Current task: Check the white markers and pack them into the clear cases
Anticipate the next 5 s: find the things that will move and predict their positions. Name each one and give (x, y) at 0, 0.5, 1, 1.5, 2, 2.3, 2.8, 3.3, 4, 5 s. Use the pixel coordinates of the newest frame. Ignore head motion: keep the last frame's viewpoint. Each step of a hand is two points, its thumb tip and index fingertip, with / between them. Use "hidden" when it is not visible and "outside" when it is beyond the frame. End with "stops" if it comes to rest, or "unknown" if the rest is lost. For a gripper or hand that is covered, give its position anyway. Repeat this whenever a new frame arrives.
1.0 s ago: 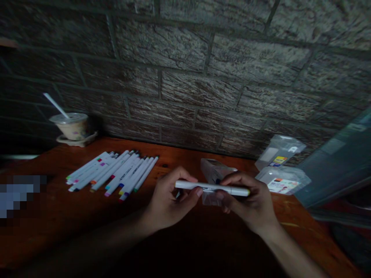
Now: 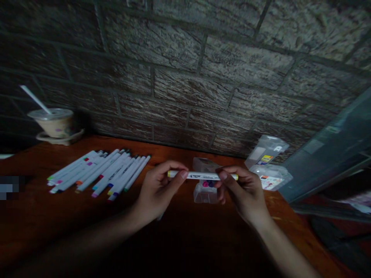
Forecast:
left hand: (187, 171)/(188, 173) (186, 169)/(187, 169) (186, 174)/(188, 168) (188, 170)/(183, 181) (188, 171)/(190, 168) (190, 175)/(189, 170) (191, 176)/(190, 168) (189, 173)/(190, 169) (187, 168)/(188, 164) (187, 168)/(187, 164)
right hand: (220, 172)/(218, 176) (215, 183)/(217, 176) (217, 183)/(218, 175) (219, 179)/(220, 186) (217, 177)/(218, 170) (217, 180)/(219, 174) (222, 175)/(219, 174) (225, 170)/(220, 174) (216, 180)/(215, 171) (218, 175)/(219, 171)

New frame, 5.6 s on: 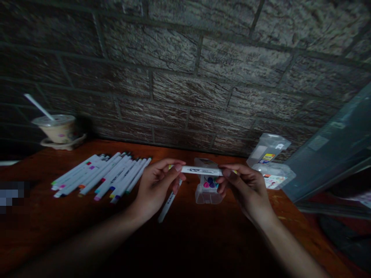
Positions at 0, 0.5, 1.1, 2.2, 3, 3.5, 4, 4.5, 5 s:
left hand: (183, 165)/(185, 165) (177, 162)/(184, 161) (172, 160)/(183, 160) (184, 167)/(186, 163) (188, 170)/(186, 169) (177, 162)/(184, 161) (173, 161)/(184, 161) (178, 166)/(187, 161) (190, 174)/(186, 170)
right hand: (224, 171)/(219, 168) (231, 167)/(222, 166) (234, 166)/(223, 164) (227, 170)/(223, 165) (221, 173)/(222, 173) (230, 167)/(224, 171) (235, 166)/(223, 169) (236, 164)/(224, 165) (218, 176)/(219, 171)

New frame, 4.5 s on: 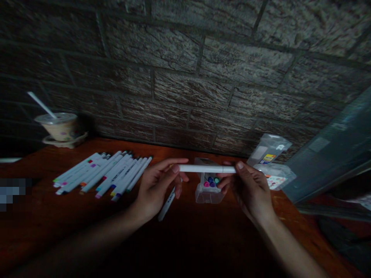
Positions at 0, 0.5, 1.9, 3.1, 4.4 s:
left hand: (179, 165)/(187, 160) (190, 173)/(187, 169) (175, 159)/(185, 157) (187, 170)/(187, 165) (178, 164)/(187, 163)
right hand: (236, 163)/(225, 165) (218, 176)/(220, 171) (233, 167)/(224, 168) (220, 174)/(221, 172) (231, 167)/(223, 167)

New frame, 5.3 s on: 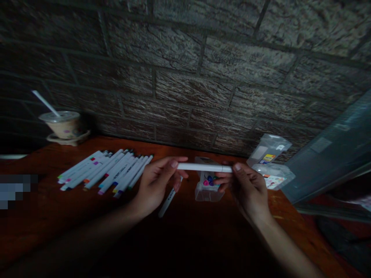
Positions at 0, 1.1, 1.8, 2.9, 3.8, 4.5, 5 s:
left hand: (178, 161)/(186, 157) (190, 172)/(187, 167) (185, 168)/(188, 165) (173, 159)/(185, 159) (179, 162)/(187, 160) (193, 177)/(188, 171) (187, 168)/(188, 164)
right hand: (233, 164)/(225, 167) (215, 177)/(220, 172) (221, 172)/(221, 170) (232, 165)/(221, 165) (229, 168)/(223, 168) (216, 178)/(220, 172) (222, 171)/(222, 167)

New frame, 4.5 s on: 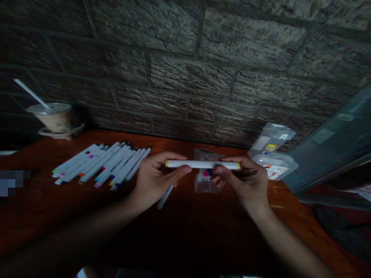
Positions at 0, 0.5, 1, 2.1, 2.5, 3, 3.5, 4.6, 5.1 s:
left hand: (191, 168)/(186, 162) (185, 159)/(186, 155) (174, 151)/(183, 150) (189, 166)/(185, 162) (186, 161)/(186, 157) (176, 153)/(183, 152) (170, 149)/(180, 149) (174, 152)/(178, 153) (178, 155)/(176, 151)
right hand: (216, 168)/(220, 162) (222, 161)/(222, 157) (234, 156)/(225, 155) (216, 166)/(222, 163) (220, 163)/(223, 162) (228, 158)/(224, 157) (235, 157)/(225, 155) (234, 156)/(224, 155) (221, 165)/(217, 160)

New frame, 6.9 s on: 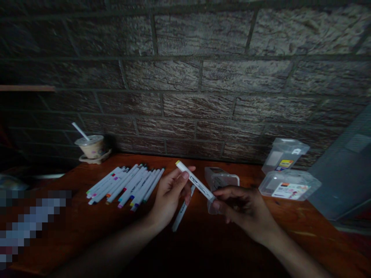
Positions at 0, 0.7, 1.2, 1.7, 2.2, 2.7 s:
white marker with yellow ends: (198, 183) (201, 189) (206, 197) (212, 218) (214, 225) (200, 190)
left hand: (189, 172)/(195, 167) (201, 192)/(202, 186) (207, 202)/(205, 198) (211, 217)/(209, 210) (209, 219)/(212, 213) (198, 186)/(191, 179)
right hand: (213, 204)/(210, 198) (207, 212)/(204, 209) (208, 208)/(201, 201) (208, 213)/(204, 204) (210, 213)/(205, 206) (213, 210)/(210, 203)

